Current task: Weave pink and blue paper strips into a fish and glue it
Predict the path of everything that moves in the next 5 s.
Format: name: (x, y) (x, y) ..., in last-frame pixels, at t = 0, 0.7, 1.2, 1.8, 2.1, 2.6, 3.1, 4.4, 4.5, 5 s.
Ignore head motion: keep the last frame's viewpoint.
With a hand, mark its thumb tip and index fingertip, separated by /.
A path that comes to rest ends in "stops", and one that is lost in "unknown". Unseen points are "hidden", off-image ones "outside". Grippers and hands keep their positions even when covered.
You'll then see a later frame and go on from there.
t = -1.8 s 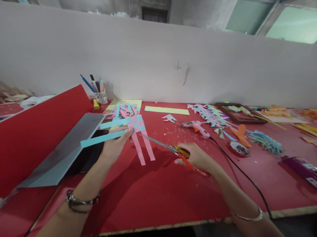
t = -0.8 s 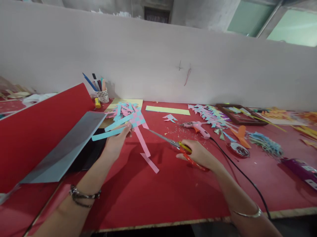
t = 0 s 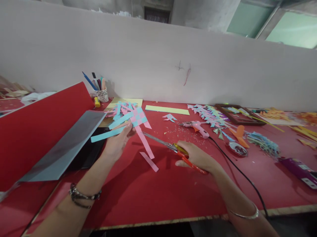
scissors with red and yellow handles: (175, 149) (175, 151) (175, 150) (175, 150) (175, 149) (178, 146) (184, 128) (170, 142) stops
woven pink and blue paper fish: (138, 117) (141, 118) (142, 120) (142, 120) (143, 121) (137, 116) (163, 133) (133, 117) stops
left hand: (134, 124)/(133, 126) (137, 124)/(134, 129) (138, 126)/(135, 130) (139, 126)/(136, 129) (139, 127)/(135, 129) (133, 124)/(134, 129) (147, 142)/(160, 136) (131, 124)/(129, 129) stops
right hand: (171, 164)/(181, 155) (172, 160)/(180, 156) (171, 160)/(181, 157) (172, 160)/(183, 157) (172, 160)/(184, 156) (174, 153)/(185, 153) (168, 139)/(175, 138) (163, 152)/(174, 147) (163, 153)/(175, 148) (164, 152)/(177, 149)

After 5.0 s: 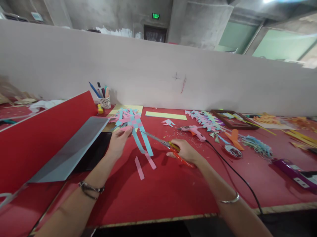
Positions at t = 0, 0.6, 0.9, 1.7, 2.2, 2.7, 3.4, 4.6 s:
left hand: (134, 127)/(131, 130) (135, 127)/(132, 131) (136, 127)/(132, 131) (138, 128)/(134, 132) (135, 127)/(131, 130) (128, 124)/(129, 125) (132, 125)/(136, 126) (134, 125)/(138, 127)

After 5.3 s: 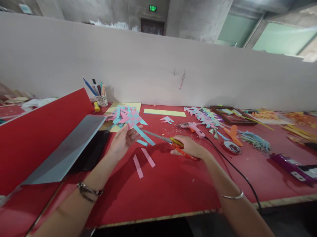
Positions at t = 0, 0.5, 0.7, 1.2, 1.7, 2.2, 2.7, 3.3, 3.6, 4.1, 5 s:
woven pink and blue paper fish: (134, 119) (135, 120) (136, 120) (136, 121) (136, 120) (136, 120) (136, 121) (128, 119) (139, 123) (148, 132) (165, 137)
left hand: (130, 123)/(130, 128) (132, 122)/(136, 126) (132, 122)/(137, 126) (131, 123)/(137, 126) (131, 124)/(136, 126) (132, 124)/(136, 126) (133, 124)/(136, 128) (121, 121)/(126, 126) (129, 122)/(132, 129) (140, 128)/(143, 135) (144, 163)/(148, 145)
right hand: (169, 153)/(172, 148) (168, 155)/(172, 148) (168, 152)/(173, 149) (168, 152)/(172, 151) (168, 152)/(175, 151) (169, 153)/(176, 151) (169, 153)/(177, 151) (169, 145)/(175, 145) (170, 146)/(174, 145) (168, 144)/(169, 136) (167, 139)/(164, 138)

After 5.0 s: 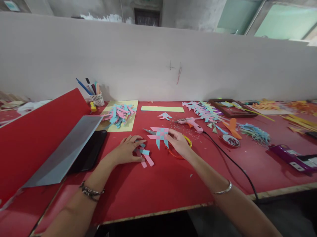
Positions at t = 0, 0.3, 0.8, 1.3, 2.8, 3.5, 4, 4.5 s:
woven pink and blue paper fish: (161, 134) (161, 135) (162, 135) (162, 136) (161, 135) (162, 136) (155, 142) (155, 145)
pink and blue paper offcuts: (144, 155) (148, 153) (150, 153) (151, 151) (119, 100) hidden hidden hidden
left hand: (142, 160)/(146, 142) (146, 154)/(146, 149) (147, 153)/(148, 152) (150, 156)/(148, 153) (120, 99)/(122, 101) (161, 139)/(157, 145) (153, 136)/(152, 146) (154, 135)/(148, 146)
right hand: (164, 136)/(161, 136) (164, 136)/(161, 137) (163, 137)/(161, 137) (163, 137)/(162, 139) (161, 135)/(163, 139) (161, 138)/(162, 139) (159, 140)/(159, 143) (159, 142)/(159, 145)

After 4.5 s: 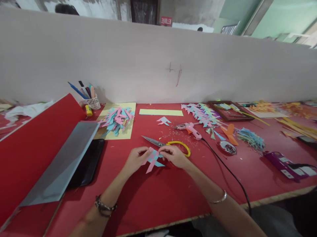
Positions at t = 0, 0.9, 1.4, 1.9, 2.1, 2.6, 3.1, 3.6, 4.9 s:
woven pink and blue paper fish: (154, 157) (154, 150) (154, 144) (155, 143) (154, 143) (149, 141) (151, 143) (154, 145) (163, 113)
left hand: (154, 148)/(147, 158) (151, 152)/(148, 155) (154, 151)/(150, 156) (154, 150)/(151, 154) (153, 149)/(151, 153) (150, 150)/(146, 155) (151, 150)/(149, 153) (151, 151)/(150, 154) (146, 141)/(148, 152)
right hand: (158, 154)/(158, 155) (159, 149)/(163, 152) (161, 146)/(164, 150) (159, 152)/(161, 155) (158, 154)/(160, 157) (158, 153)/(161, 156) (158, 153)/(161, 153) (162, 147)/(165, 153) (173, 117)/(173, 122)

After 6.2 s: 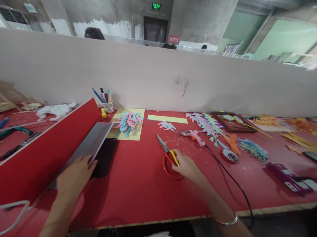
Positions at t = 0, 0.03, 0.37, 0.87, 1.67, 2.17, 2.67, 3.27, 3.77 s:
scissors with red and yellow handles: (168, 153) (167, 153) (156, 141) (151, 133) stops
light blue paper sheet: (89, 146) (90, 146) (91, 146) (101, 146) (123, 147) (160, 171) (158, 172) (159, 172) (160, 169)
pink paper sheet: hidden hidden (98, 151) (94, 152) (88, 154) stops
right hand: (175, 164)/(171, 153) (173, 164)/(170, 154) (158, 152)/(158, 145) (152, 141)/(152, 136) (151, 173)/(141, 169) (162, 189)/(160, 190) (170, 180)/(173, 178) (194, 171)/(191, 167) (163, 175)/(162, 176)

